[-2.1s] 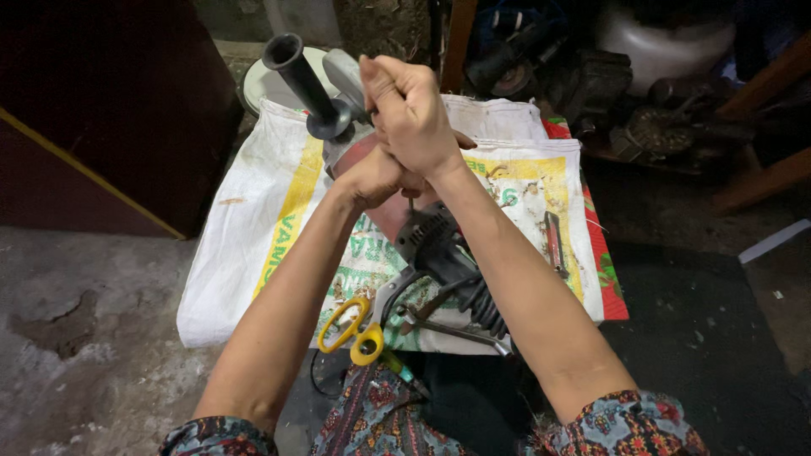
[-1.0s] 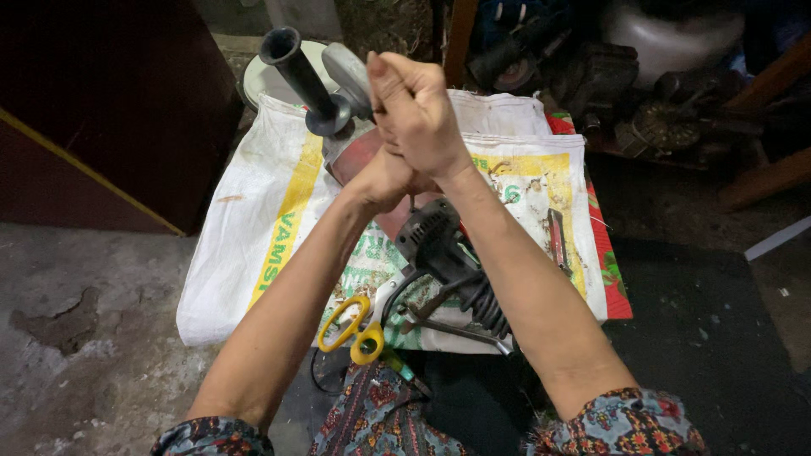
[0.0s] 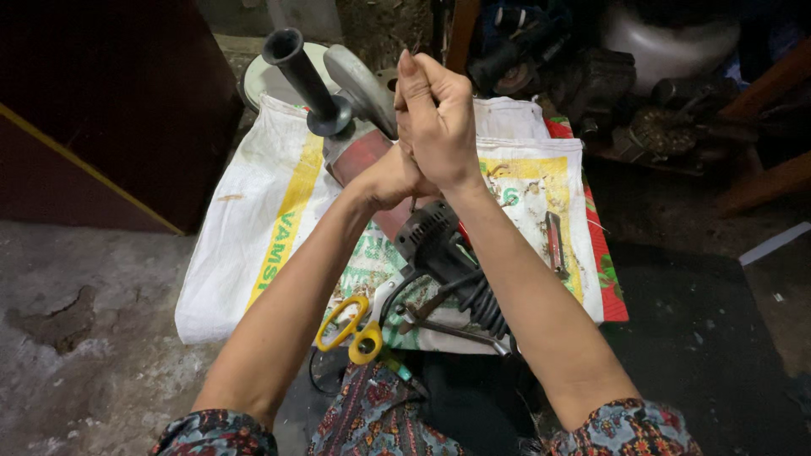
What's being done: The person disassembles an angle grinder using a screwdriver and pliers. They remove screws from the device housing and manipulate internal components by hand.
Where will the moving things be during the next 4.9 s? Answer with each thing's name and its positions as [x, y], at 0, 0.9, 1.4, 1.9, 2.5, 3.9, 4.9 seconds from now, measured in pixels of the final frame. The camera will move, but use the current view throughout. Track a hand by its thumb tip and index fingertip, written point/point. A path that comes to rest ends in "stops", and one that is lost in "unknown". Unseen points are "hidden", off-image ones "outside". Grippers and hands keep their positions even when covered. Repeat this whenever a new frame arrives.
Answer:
green-handled screwdriver: [416, 171] [466, 148] [470, 141] [478, 125] [449, 124] [445, 140] [452, 160]
left hand: [440, 187]/[442, 172] [485, 175]/[481, 130] [448, 210]/[437, 184] [456, 230]/[435, 188] [454, 224]/[433, 192] [453, 192]/[445, 180] [419, 171]/[428, 145]
right hand: [408, 63]/[406, 110] [461, 53]/[466, 96] [438, 105]/[449, 129] [454, 96]/[458, 128] [425, 114]/[434, 138] [433, 167]/[441, 149] [452, 172]/[463, 160]

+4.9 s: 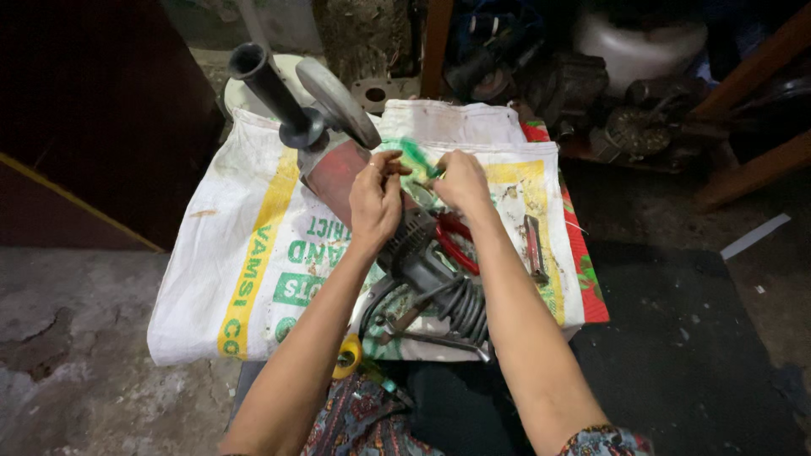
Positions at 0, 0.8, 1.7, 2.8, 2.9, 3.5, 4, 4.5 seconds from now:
green-handled screwdriver: [424, 167] [405, 189] stops
red-handled pliers: [451, 232] [456, 250] [451, 208] [443, 229] stops
yellow-handled screwdriver: hidden hidden hidden hidden hidden hidden [399, 142] [365, 117]
left hand: [390, 180]/[399, 154] [394, 186]/[403, 176] [391, 180]/[399, 169] stops
right hand: [427, 180]/[438, 167] [442, 233]/[438, 195] [466, 225]/[457, 200] [436, 200]/[442, 203] [431, 203]/[440, 194] [410, 192]/[407, 177] [419, 156]/[422, 148] [432, 120]/[445, 101]

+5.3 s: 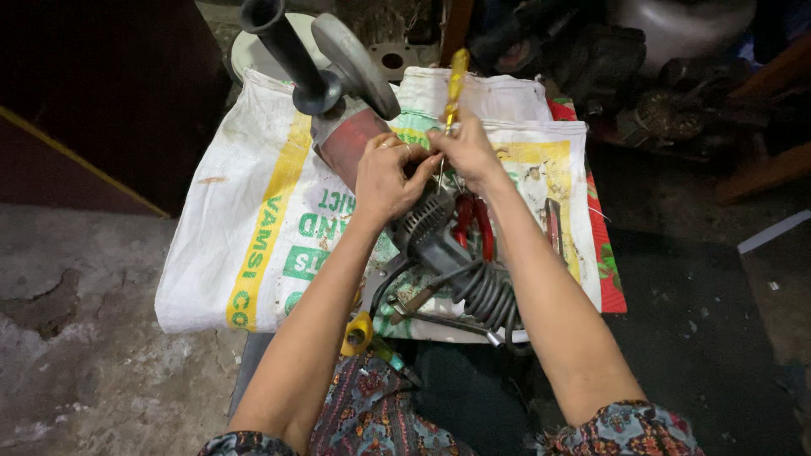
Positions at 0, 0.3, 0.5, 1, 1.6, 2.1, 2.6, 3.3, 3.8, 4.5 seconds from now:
red-handled pliers: [473, 212] [473, 212] [473, 212] [482, 230] [480, 218] [467, 204] [468, 204] [476, 189] [461, 179] [467, 183]
yellow-handled screwdriver: [451, 114] [442, 157] [436, 189] [436, 189] [436, 189] hidden hidden hidden hidden hidden
left hand: [436, 161]/[426, 161] [424, 155]/[420, 147] [412, 146]/[416, 138] [420, 148]/[418, 146] [416, 146]/[411, 141] [412, 140]/[409, 137] [404, 127]/[408, 133] [404, 128]/[410, 136] [389, 120]/[400, 111] [391, 124]/[401, 123]
right hand: [432, 130]/[439, 122] [436, 160]/[446, 165] [441, 161]/[459, 167] [466, 234]/[472, 184] [475, 224]/[484, 212] [478, 240]/[485, 194] [493, 237]/[484, 202] [505, 210]/[491, 200] [494, 196]/[481, 187] [498, 200]/[478, 190]

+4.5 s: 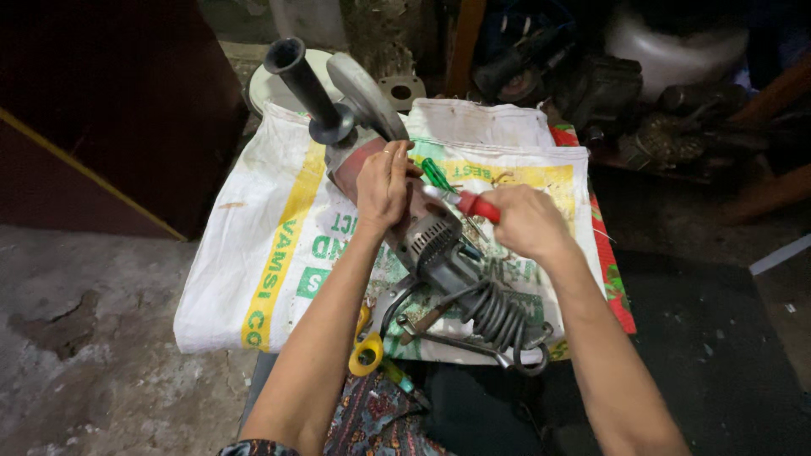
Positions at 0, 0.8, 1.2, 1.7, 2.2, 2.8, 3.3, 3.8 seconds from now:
red-handled pliers: [471, 204] [456, 200] [452, 212] [454, 195] [447, 192] [453, 201] [460, 216] [458, 215]
left hand: [401, 150]/[409, 149] [391, 147]/[405, 146] [380, 145]/[390, 132] [379, 143]/[390, 130] [377, 141]/[390, 124] [378, 142]/[394, 129] stops
right hand: [503, 220]/[483, 211] [493, 230]/[464, 196] [497, 226]/[483, 206] [494, 216]/[488, 189] [482, 212]/[478, 189] [492, 222]/[485, 202] [499, 231]/[491, 215] [495, 229]/[491, 216]

